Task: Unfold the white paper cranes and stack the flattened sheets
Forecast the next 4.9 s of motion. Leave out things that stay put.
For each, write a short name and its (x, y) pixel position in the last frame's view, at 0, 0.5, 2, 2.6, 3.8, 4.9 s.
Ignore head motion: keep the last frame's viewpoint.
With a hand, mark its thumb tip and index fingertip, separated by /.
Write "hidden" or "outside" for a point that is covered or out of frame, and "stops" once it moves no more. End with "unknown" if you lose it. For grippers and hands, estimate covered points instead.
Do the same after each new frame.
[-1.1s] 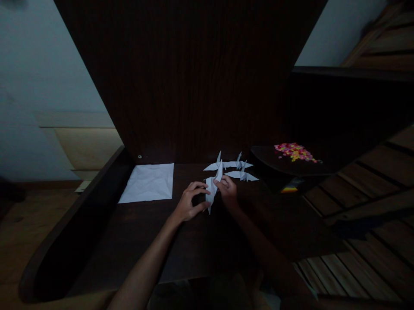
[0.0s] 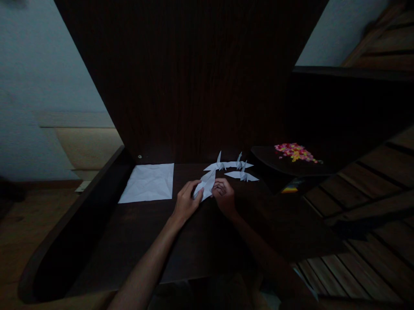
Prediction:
white paper crane: (206, 186) (205, 188) (204, 183) (203, 183) (192, 179) (207, 181)
left hand: (202, 190)/(202, 183) (197, 185)/(199, 180) (196, 185)/(196, 186) (193, 184)/(191, 184) (184, 181)/(184, 182) (207, 191)/(203, 190)
right hand: (212, 190)/(214, 184) (215, 189)/(217, 190) (213, 186)/(210, 186) (217, 182)/(213, 179) (206, 191)/(206, 176) (216, 180)/(215, 187)

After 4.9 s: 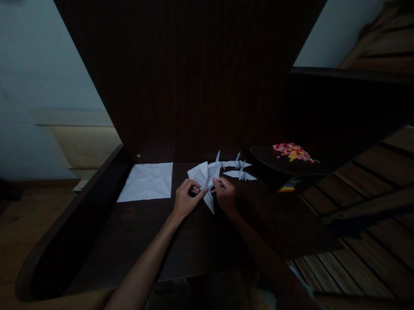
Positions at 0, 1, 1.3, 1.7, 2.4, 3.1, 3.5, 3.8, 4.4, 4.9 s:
white paper crane: (206, 180) (203, 178) (204, 177) (200, 176) (202, 180) (202, 174) (201, 179) (199, 179) stops
left hand: (205, 190)/(201, 189) (201, 190)/(204, 187) (200, 190)/(203, 188) (199, 187)/(198, 183) (192, 183)/(191, 178) (196, 188)/(200, 187) (197, 186)/(196, 182) (199, 187)/(191, 180) (189, 182)/(189, 184) (184, 179)/(185, 185)
right hand: (215, 179)/(213, 186) (204, 186)/(207, 188) (208, 186)/(207, 186) (208, 186)/(205, 183) (211, 184)/(213, 179) (208, 186)/(207, 186) (211, 186)/(209, 186) (208, 189)/(205, 188) (206, 190)/(203, 189) (215, 181)/(214, 183)

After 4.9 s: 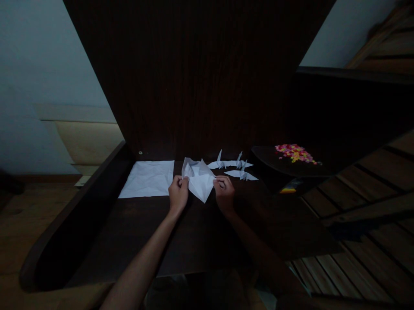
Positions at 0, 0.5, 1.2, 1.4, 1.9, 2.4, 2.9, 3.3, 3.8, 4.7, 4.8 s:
white paper crane: (199, 179) (209, 177) (204, 174) (203, 174) (201, 175) (155, 158) (151, 177) stops
left hand: (186, 177)/(186, 183) (196, 187)/(195, 176) (186, 175)/(189, 181) (184, 174)/(188, 180) (184, 174)/(185, 176) (143, 162)/(147, 161) (160, 193)/(166, 183) (168, 175)/(162, 164) (171, 179)/(165, 167) (171, 175)/(165, 165) (169, 172)/(164, 165)
right hand: (216, 180)/(215, 182) (211, 183)/(212, 180) (220, 176)/(217, 175) (221, 176)/(218, 174) (220, 174)/(216, 172) (211, 179)/(206, 177) (208, 181)/(202, 184) (206, 183)/(202, 186) (204, 183)/(202, 188) (219, 167)/(218, 164) (222, 165)/(223, 159)

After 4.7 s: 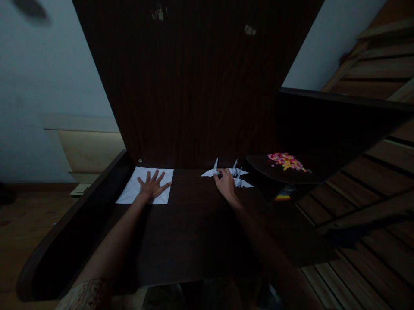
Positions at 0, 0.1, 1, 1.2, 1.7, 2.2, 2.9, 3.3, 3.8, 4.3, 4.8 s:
white paper crane: (215, 172) (216, 172) (210, 186) (206, 187) (201, 182) (199, 184) (204, 186) (206, 184) (208, 186) stops
left hand: (169, 182)/(163, 172) (167, 180)/(163, 173) (172, 180)/(166, 167) (180, 176)/(177, 169) (194, 186)/(193, 184) (190, 181)/(188, 178) (197, 189)/(197, 188) (198, 200)/(208, 197) (199, 200)/(207, 193) (199, 190)/(193, 182) (197, 190)/(197, 187)
right hand: (215, 174)/(215, 172) (218, 173)/(219, 166) (213, 186)/(210, 183) (210, 187)/(205, 184) (201, 192)/(199, 193) (201, 193)/(203, 192) (212, 188)/(215, 182) (206, 189)/(204, 190) (207, 191)/(207, 189) (210, 190)/(207, 189) (213, 187)/(210, 191)

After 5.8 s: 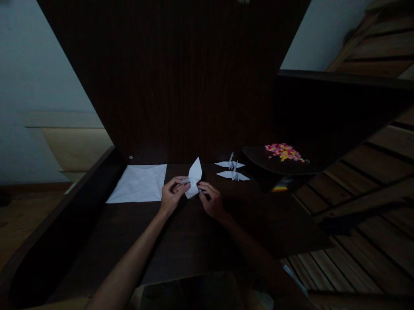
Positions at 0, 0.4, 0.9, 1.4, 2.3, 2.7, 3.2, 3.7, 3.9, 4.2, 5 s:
white paper crane: (193, 180) (196, 184) (195, 184) (196, 183) (196, 184) (196, 183) (191, 180) (201, 181) (203, 182) (197, 183) (195, 182)
left hand: (189, 186)/(184, 187) (195, 193)/(192, 188) (193, 190)/(192, 188) (192, 188)/(193, 182) (197, 193)/(193, 191) (192, 188)/(194, 186) (185, 182)/(188, 181) (193, 197)/(205, 188) (194, 199)/(201, 191) (187, 187)/(186, 185) (188, 184)/(185, 176)
right hand: (201, 194)/(195, 189) (201, 188)/(198, 188) (199, 189)/(197, 188) (200, 188)/(199, 187) stops

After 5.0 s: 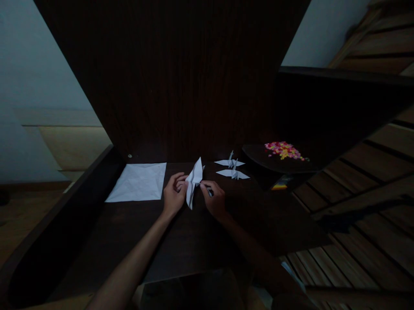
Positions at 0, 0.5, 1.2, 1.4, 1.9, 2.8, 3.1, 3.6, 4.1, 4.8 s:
left hand: (188, 183)/(185, 175) (193, 186)/(194, 182) (191, 187)/(191, 182) (191, 185)/(190, 184) (191, 185)/(191, 183) (192, 187)/(192, 187) (196, 192)/(198, 192) (188, 183)/(187, 184) (189, 185)/(189, 185) (176, 177)/(174, 179)
right hand: (203, 186)/(200, 185) (202, 186)/(201, 186) (202, 188)/(201, 190) (203, 189)/(200, 190) (209, 182)/(208, 182) (204, 184)/(206, 186) (208, 186)/(207, 187) (208, 182)/(207, 181) (205, 189)/(209, 178) (217, 178)/(213, 176)

